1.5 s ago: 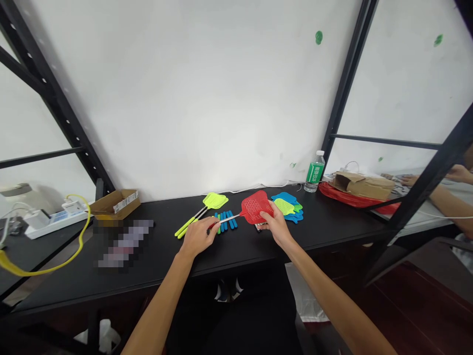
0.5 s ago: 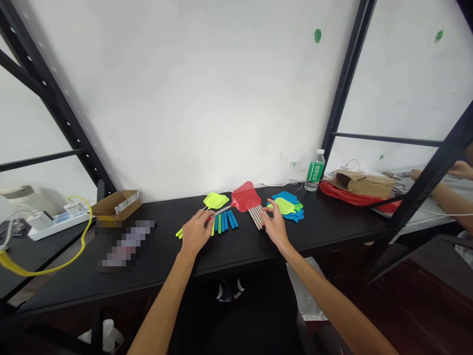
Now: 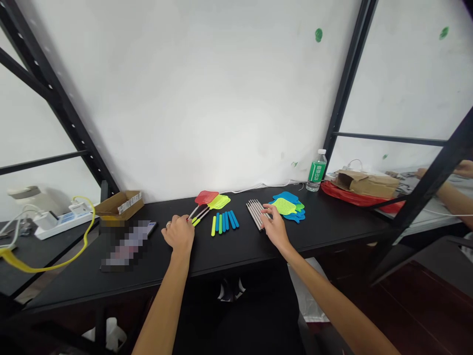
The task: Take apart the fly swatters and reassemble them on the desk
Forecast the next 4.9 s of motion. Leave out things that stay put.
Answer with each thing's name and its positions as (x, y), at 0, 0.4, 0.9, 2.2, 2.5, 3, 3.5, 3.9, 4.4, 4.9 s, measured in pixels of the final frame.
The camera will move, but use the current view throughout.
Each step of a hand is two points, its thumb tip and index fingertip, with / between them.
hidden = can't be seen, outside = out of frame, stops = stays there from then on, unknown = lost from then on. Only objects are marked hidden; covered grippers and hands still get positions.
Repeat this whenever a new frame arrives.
yellow swatter handle: (214, 226) (214, 226) (214, 226) (214, 226) (214, 226) (213, 224) (221, 215) (226, 223) (223, 220) (222, 218)
metal swatter rod: (262, 212) (262, 212) (262, 212) (262, 212) (262, 212) (263, 210) (279, 201) (263, 209) (250, 214) (248, 214)
left hand: (189, 219)/(189, 217) (196, 219)/(194, 221) (186, 222)/(188, 217) (215, 228)/(219, 218) (214, 231)/(220, 219) (212, 231)/(217, 216) (215, 223)/(220, 214) (218, 226)/(224, 223) (215, 221)/(222, 213) (214, 220)/(222, 214)
right hand: (263, 216)/(263, 207) (263, 216)/(261, 209) (261, 217)/(260, 210) (271, 217)/(270, 220) (272, 218)/(271, 222) (269, 218)/(273, 222) (267, 206)/(269, 205) (259, 207)/(255, 211) (259, 209)/(252, 212) (261, 210)/(255, 212)

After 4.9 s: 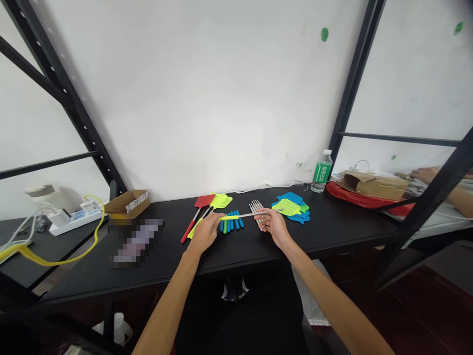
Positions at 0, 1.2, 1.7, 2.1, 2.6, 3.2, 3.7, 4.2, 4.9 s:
metal swatter rod: (253, 214) (252, 210) (249, 217) (248, 220) (245, 223) (244, 218) stops
yellow swatter head: (287, 206) (287, 206) (287, 206) (287, 206) (287, 206) (283, 206) (285, 198) (309, 185) (278, 200)
right hand: (265, 211)/(259, 212) (261, 208)/(260, 208) (255, 215)/(256, 220) (253, 220)/(253, 221) (252, 221)/(255, 229) (272, 208)/(274, 200) (289, 204)/(288, 203) (305, 195)/(302, 195) (282, 203)/(282, 204)

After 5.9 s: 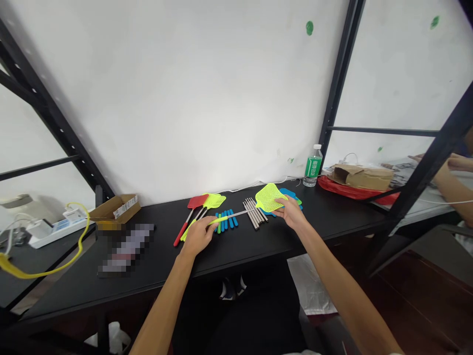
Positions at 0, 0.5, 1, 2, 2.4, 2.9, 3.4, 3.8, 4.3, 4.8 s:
yellow swatter handle: (218, 220) (218, 220) (218, 220) (217, 220) (217, 221) (216, 221) (192, 214) (196, 222) (198, 224) (192, 227)
metal swatter rod: (236, 214) (237, 213) (236, 212) (236, 214) (235, 213) (235, 214) (200, 201) (204, 212) stops
yellow swatter head: (270, 197) (268, 201) (266, 200) (262, 205) (262, 202) (260, 206) (211, 183) (215, 199) stops
left hand: (217, 223)/(219, 219) (216, 223)/(219, 219) (217, 223)/(220, 221) (216, 222)/(219, 216) (218, 223)/(221, 219) (218, 223)/(220, 219) (194, 218)/(196, 209) (195, 222)/(197, 218) (200, 222)/(200, 220) (217, 226)/(219, 222)
right hand: (275, 200)/(277, 197) (273, 203)/(274, 194) (271, 203)/(269, 198) (266, 207)/(264, 205) (266, 205)/(263, 201) (263, 208)/(263, 206) (264, 207)/(265, 200) (263, 208)/(262, 203) (265, 210)/(262, 208) (267, 216)/(266, 216)

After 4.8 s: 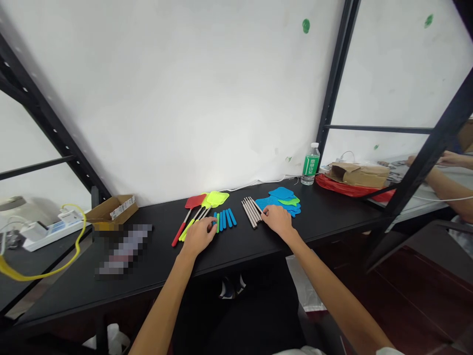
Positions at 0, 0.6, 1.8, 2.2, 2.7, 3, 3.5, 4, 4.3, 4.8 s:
metal swatter rod: (257, 208) (269, 193) (263, 202) (253, 206) (250, 207) (249, 207) (247, 205) (244, 210) (245, 208) (243, 213)
right hand: (266, 215)/(264, 215) (271, 198)/(272, 201) (263, 199)/(261, 202) (256, 200)/(254, 204) (254, 202)/(251, 205) (252, 203)/(249, 205) (258, 201)/(255, 202) (252, 207)/(252, 210) (256, 205)/(256, 204) (251, 210)/(251, 211)

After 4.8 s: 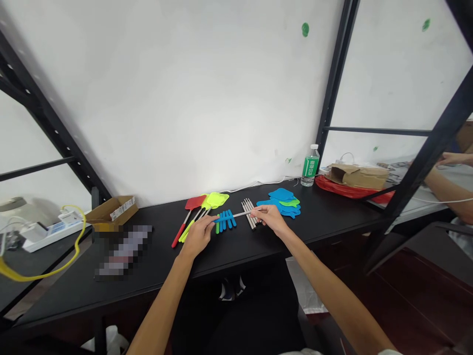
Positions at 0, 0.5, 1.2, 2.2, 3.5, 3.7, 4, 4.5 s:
metal swatter rod: (243, 214) (242, 216) (236, 217) (232, 214) stops
right hand: (251, 211)/(251, 212) (250, 212)/(252, 219) (249, 212)/(248, 220) (267, 215)/(273, 212) (272, 213)/(279, 203) (278, 213)/(279, 206) (275, 214)/(280, 214) (279, 207)/(281, 208)

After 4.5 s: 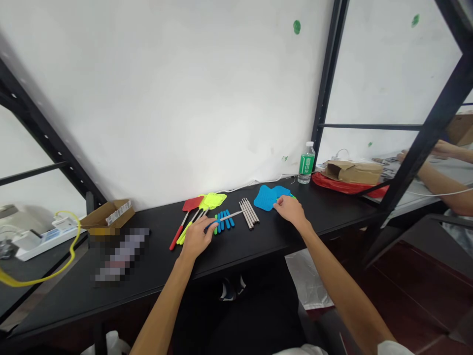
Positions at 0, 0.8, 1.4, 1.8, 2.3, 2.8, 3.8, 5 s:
blue swatter head: (266, 198) (273, 181) (270, 185) (262, 195) (261, 197) (260, 196) (258, 197) (258, 199)
right hand: (276, 205)/(278, 206) (274, 194)/(274, 194) (272, 193)/(276, 192) (261, 199)/(266, 200) (258, 200)/(262, 195) (256, 201)/(261, 199) (264, 196)/(267, 187) (263, 196)/(271, 204)

